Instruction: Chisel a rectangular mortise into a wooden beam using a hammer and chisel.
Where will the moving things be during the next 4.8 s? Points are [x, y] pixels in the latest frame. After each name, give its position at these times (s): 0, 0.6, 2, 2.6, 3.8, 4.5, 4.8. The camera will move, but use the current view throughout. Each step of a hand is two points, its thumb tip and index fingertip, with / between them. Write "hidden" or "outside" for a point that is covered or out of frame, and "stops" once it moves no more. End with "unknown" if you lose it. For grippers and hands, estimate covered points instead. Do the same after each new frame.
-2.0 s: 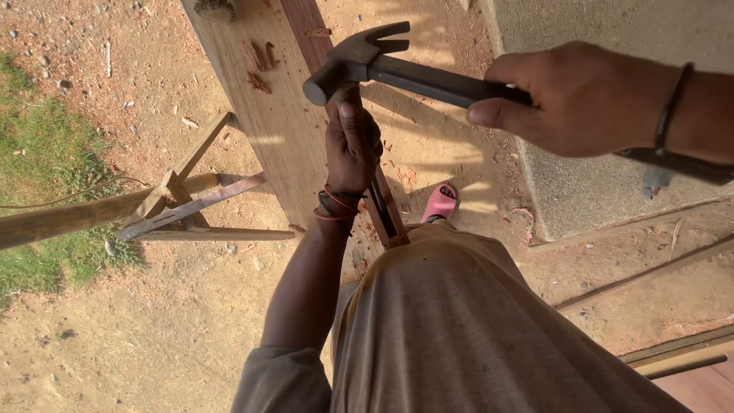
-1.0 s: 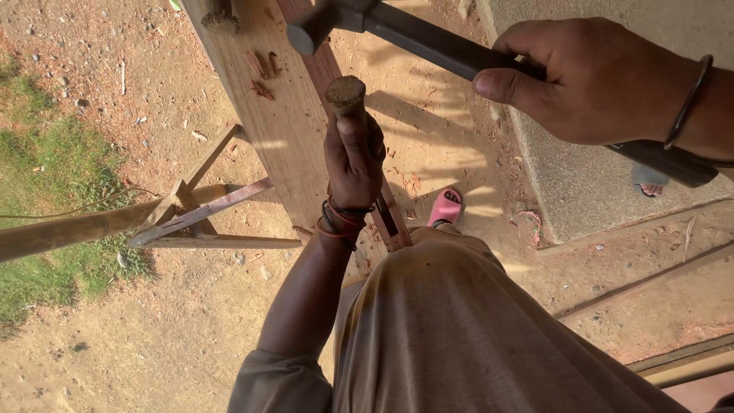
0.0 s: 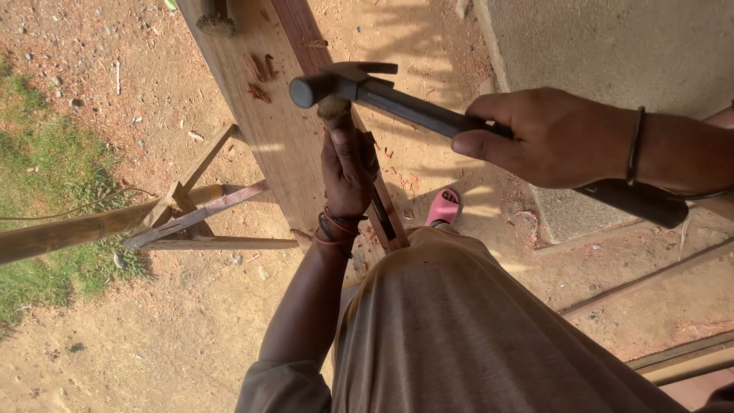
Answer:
black claw hammer: [442, 120] [477, 138] [516, 196] [528, 221] [500, 358] [494, 321] [508, 355]
wooden-handled chisel: [345, 147] [371, 252] [383, 306] [436, 333] [419, 312] [418, 295] [421, 300]
left hand: [337, 134]/[360, 138] [384, 275]/[385, 227] [400, 287]/[386, 287] [452, 368]/[448, 336] [440, 340]/[431, 330] [427, 331]/[430, 315] [430, 329]/[431, 315]
right hand: [458, 154]/[473, 150] [511, 203]/[506, 160] [523, 233]/[530, 216] [520, 243]/[527, 247] [487, 326]/[503, 332] [497, 307]/[519, 314] [495, 331]/[517, 334]

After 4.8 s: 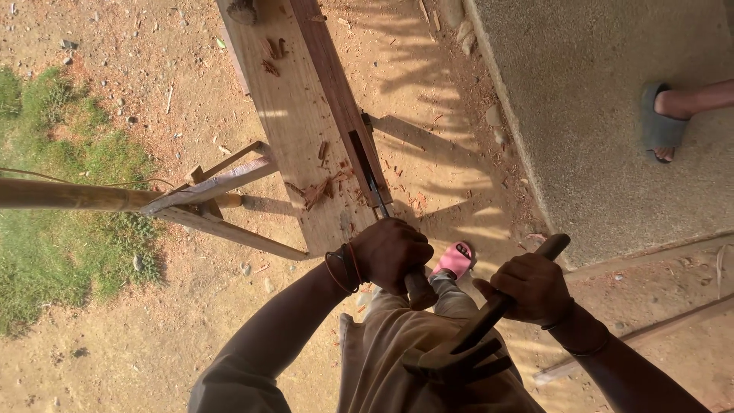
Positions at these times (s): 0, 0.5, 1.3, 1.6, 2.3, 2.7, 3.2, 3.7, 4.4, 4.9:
black claw hammer: [493, 312] [482, 298] [480, 282] [485, 299] [493, 308] [478, 284] [473, 276] [473, 290] [488, 294] [478, 311]
left hand: [410, 284]/[410, 264] [405, 282]/[406, 261] [405, 280]/[407, 262] [405, 278]/[405, 263] [401, 280]/[406, 265] [415, 277]/[406, 259] [423, 266]/[404, 257] [419, 266]/[399, 255] [426, 275]/[407, 267] [426, 276]/[411, 266]
right hand: [477, 283]/[501, 288] [478, 277]/[503, 285] [479, 264]/[492, 265] [474, 282]/[495, 278] [479, 277]/[500, 284] [476, 266]/[496, 274] [470, 256]/[488, 263] [471, 275]/[492, 281] [496, 287]/[506, 290] [466, 288]/[489, 291]

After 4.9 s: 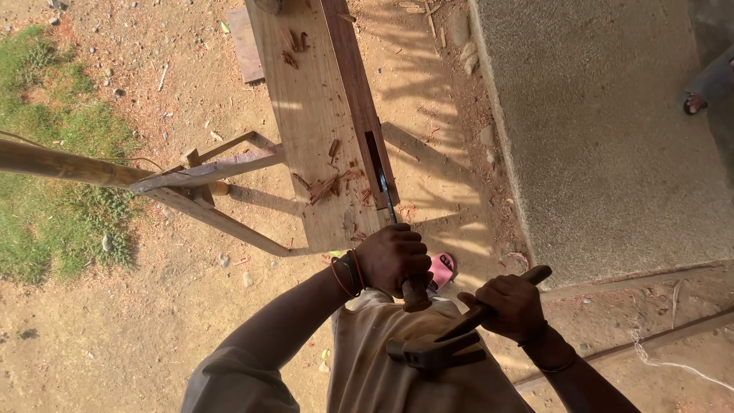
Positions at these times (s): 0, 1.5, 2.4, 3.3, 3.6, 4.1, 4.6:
black claw hammer: [470, 321] [464, 288] [478, 316] [464, 302] [466, 315] [457, 289] [467, 316]
wooden-handled chisel: [403, 248] [399, 235] [396, 238] [397, 245] [391, 242] [390, 225] [402, 242]
left hand: [425, 282]/[411, 270] [406, 271]/[410, 258] [408, 280]/[411, 265] [406, 285]/[409, 270] [399, 284]/[407, 266] [407, 270]/[400, 247] [414, 285]/[415, 267]
right hand: [461, 297]/[483, 302] [463, 270]/[483, 282] [470, 289]/[491, 299] [460, 282]/[479, 295] [461, 282]/[476, 288] [453, 273]/[474, 285] [463, 286]/[480, 296]

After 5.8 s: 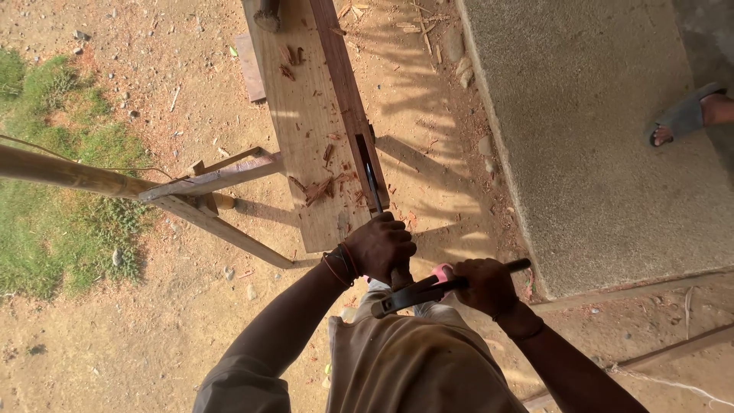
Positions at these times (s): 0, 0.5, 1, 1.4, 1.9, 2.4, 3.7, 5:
black claw hammer: [447, 286] [452, 300] [443, 284] [437, 277] [440, 284] [477, 284] [456, 339] [451, 329]
wooden-handled chisel: [385, 232] [386, 226] [384, 222] [382, 221] [365, 192] [385, 240] [392, 246] [392, 243]
left hand: [398, 275]/[399, 253] [387, 277]/[401, 247] [388, 264]/[394, 243] [394, 256]/[395, 242] [392, 225]/[393, 219] [403, 277]/[400, 271] [406, 286]/[405, 273] [403, 285]/[405, 268]
right hand: [443, 275]/[455, 275] [446, 267]/[463, 276] [444, 272]/[457, 277] [440, 270]/[453, 275] [443, 281]/[455, 288] [469, 289]/[480, 295] [449, 309]/[471, 317] [452, 290]/[466, 300]

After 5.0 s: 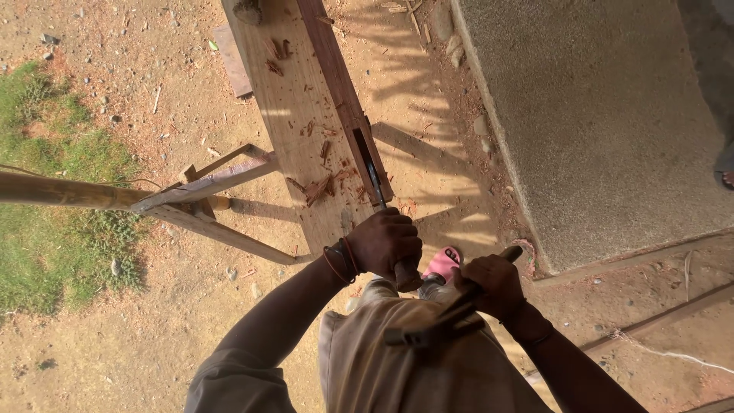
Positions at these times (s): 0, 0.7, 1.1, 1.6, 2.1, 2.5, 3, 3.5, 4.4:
black claw hammer: [456, 310] [448, 279] [450, 286] [455, 303] [454, 308] [451, 292] [461, 320] [444, 284] [433, 275]
wooden-handled chisel: [390, 229] [391, 222] [383, 216] [389, 223] [392, 226] [393, 225] [393, 226] [391, 221] [387, 212]
left hand: [404, 271]/[405, 254] [407, 266]/[408, 247] [396, 255]/[398, 235] [404, 269]/[405, 251] [402, 265]/[408, 251] [404, 267]/[407, 252] [404, 263]/[406, 250] [399, 259]/[404, 243] [396, 257]/[400, 239]
right hand: [454, 271]/[469, 280] [453, 261]/[466, 272] [448, 273]/[467, 278] [452, 280]/[465, 284] [448, 282]/[466, 289] [450, 281]/[464, 281] [449, 280]/[465, 286] [448, 276]/[460, 280] [435, 270]/[442, 272]

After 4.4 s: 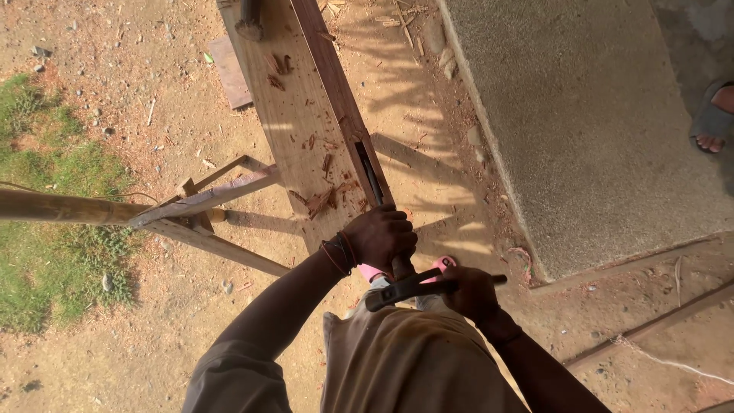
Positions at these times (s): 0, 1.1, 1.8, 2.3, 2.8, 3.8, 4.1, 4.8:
black claw hammer: [434, 287] [467, 293] [462, 318] [448, 317] [446, 326] [444, 321] [443, 318] [426, 285]
wooden-handled chisel: [388, 225] [384, 242] [389, 240] [388, 243] [388, 242] [382, 231] [382, 227] [375, 217]
left hand: [397, 270]/[401, 252] [411, 276]/[412, 270] [406, 282]/[410, 268] [404, 278]/[407, 266] [401, 281]/[404, 267] [398, 270]/[395, 254] [397, 262]/[394, 249] [390, 248]/[380, 238]
right hand: [435, 282]/[442, 283] [465, 304]/[466, 302] [463, 323]/[469, 314] [447, 325]/[457, 307] [453, 310]/[461, 303] [448, 305]/[454, 294] [442, 317]/[452, 303] [424, 292]/[425, 294]

